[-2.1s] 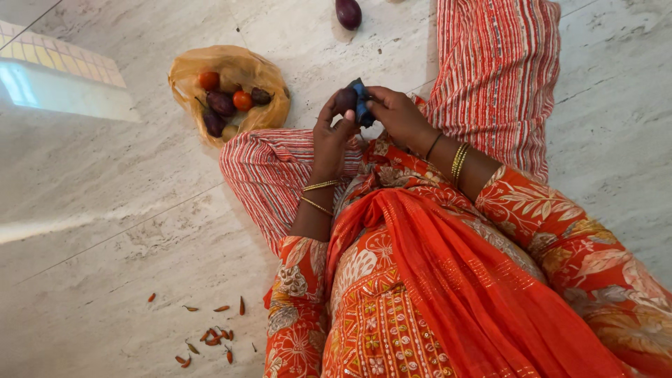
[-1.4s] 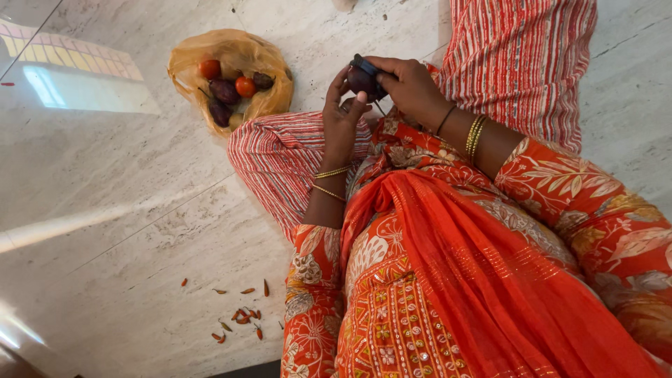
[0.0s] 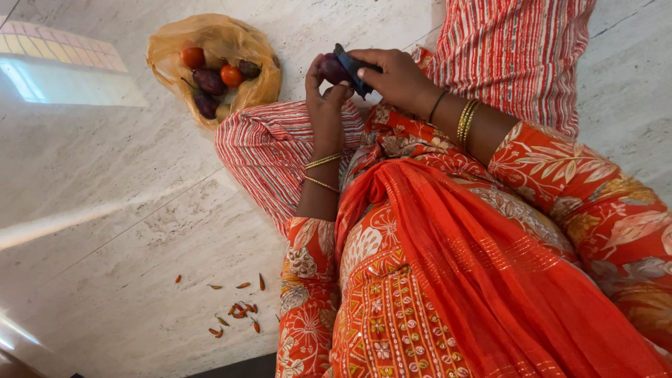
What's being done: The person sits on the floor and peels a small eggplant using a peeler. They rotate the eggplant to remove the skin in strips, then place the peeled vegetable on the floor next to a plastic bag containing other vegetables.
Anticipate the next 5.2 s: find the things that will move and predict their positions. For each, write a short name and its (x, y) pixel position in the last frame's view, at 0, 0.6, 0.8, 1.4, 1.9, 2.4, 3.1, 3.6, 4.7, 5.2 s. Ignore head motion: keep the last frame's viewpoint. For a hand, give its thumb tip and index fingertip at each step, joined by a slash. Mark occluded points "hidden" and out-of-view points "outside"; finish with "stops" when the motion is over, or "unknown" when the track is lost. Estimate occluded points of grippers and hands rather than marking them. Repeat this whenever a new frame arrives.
small purple eggplant: (333, 69) (337, 70) (328, 72) (331, 69) (341, 71) (342, 71) (349, 66) (343, 67) (341, 65) (352, 72)
blue and black peeler: (353, 70) (350, 65) (349, 71) (340, 62) (351, 61) (356, 62) (362, 60) (361, 61) (361, 67) (367, 62)
left hand: (346, 81)/(322, 54) (352, 82)/(330, 54) (347, 78)/(321, 56) (342, 72)/(326, 57) (348, 77)/(334, 58) (343, 80)/(335, 61) (351, 75)/(344, 57) (355, 77)/(342, 55) (344, 68)/(341, 55) (356, 73)/(364, 72)
right hand: (362, 71)/(352, 53) (365, 67)/(349, 48) (362, 77)/(347, 57) (356, 75)/(341, 58) (358, 64)/(348, 54) (363, 65)/(357, 55) (365, 55)/(357, 49) (365, 55)/(359, 50) (367, 67)/(363, 55) (371, 63)/(369, 51)

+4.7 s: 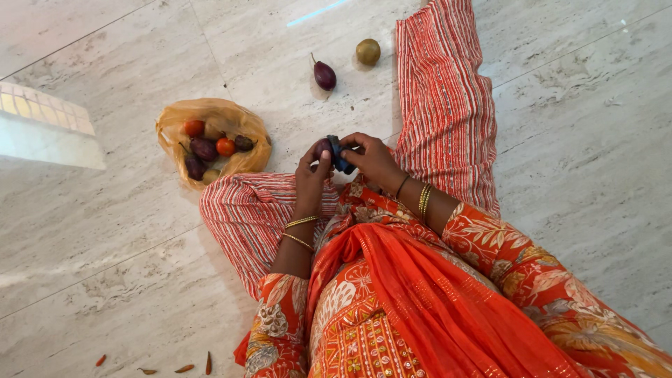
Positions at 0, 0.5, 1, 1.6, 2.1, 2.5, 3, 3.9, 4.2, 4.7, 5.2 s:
small purple eggplant: (323, 150) (332, 156) (328, 151) (331, 144) (328, 153) (342, 148) (319, 139) (317, 134) (334, 136) (322, 137) (323, 136)
blue and black peeler: (339, 153) (344, 151) (343, 154) (344, 137) (329, 143) (346, 136) (321, 149) (319, 148) (330, 134) (324, 146) (331, 144)
left hand: (327, 152)/(323, 143) (336, 157)/(340, 157) (326, 151)/(326, 142) (332, 151)/(327, 137) (318, 147)/(323, 135) (347, 159)/(336, 139) (325, 145)/(315, 133) (318, 141)/(316, 131) (335, 148)/(330, 130) (327, 143)/(322, 131) (326, 144)/(319, 129)
right hand: (344, 154)/(341, 145) (347, 152)/(345, 143) (340, 156)/(342, 145) (350, 138)/(342, 131) (341, 157)/(329, 136) (350, 137)/(344, 129) (325, 184)/(319, 145) (324, 178)/(321, 141) (335, 151)/(332, 125) (329, 165)/(324, 138) (337, 148)/(333, 129)

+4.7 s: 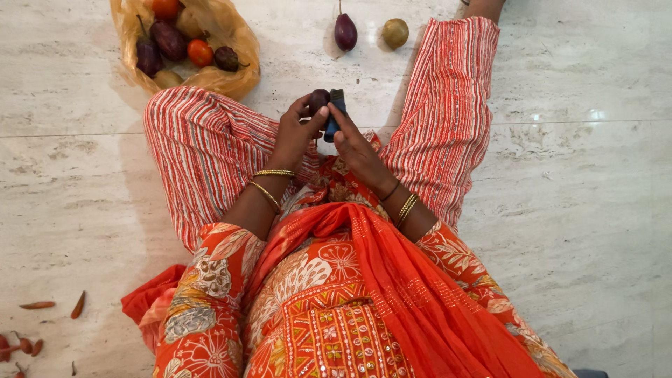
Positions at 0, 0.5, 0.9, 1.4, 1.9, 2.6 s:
small purple eggplant: (319, 102) (325, 101) (330, 106) (314, 100) (332, 111) (336, 118)
left hand: (326, 111)/(318, 96) (329, 111)/(320, 92) (338, 117)/(328, 94) (323, 105)/(313, 90) (338, 123)/(332, 101) (342, 125)/(337, 108)
right hand: (340, 133)/(332, 104) (355, 121)/(341, 101) (350, 126)/(349, 98) (342, 137)/(334, 105) (362, 116)/(346, 98) (360, 116)/(347, 101)

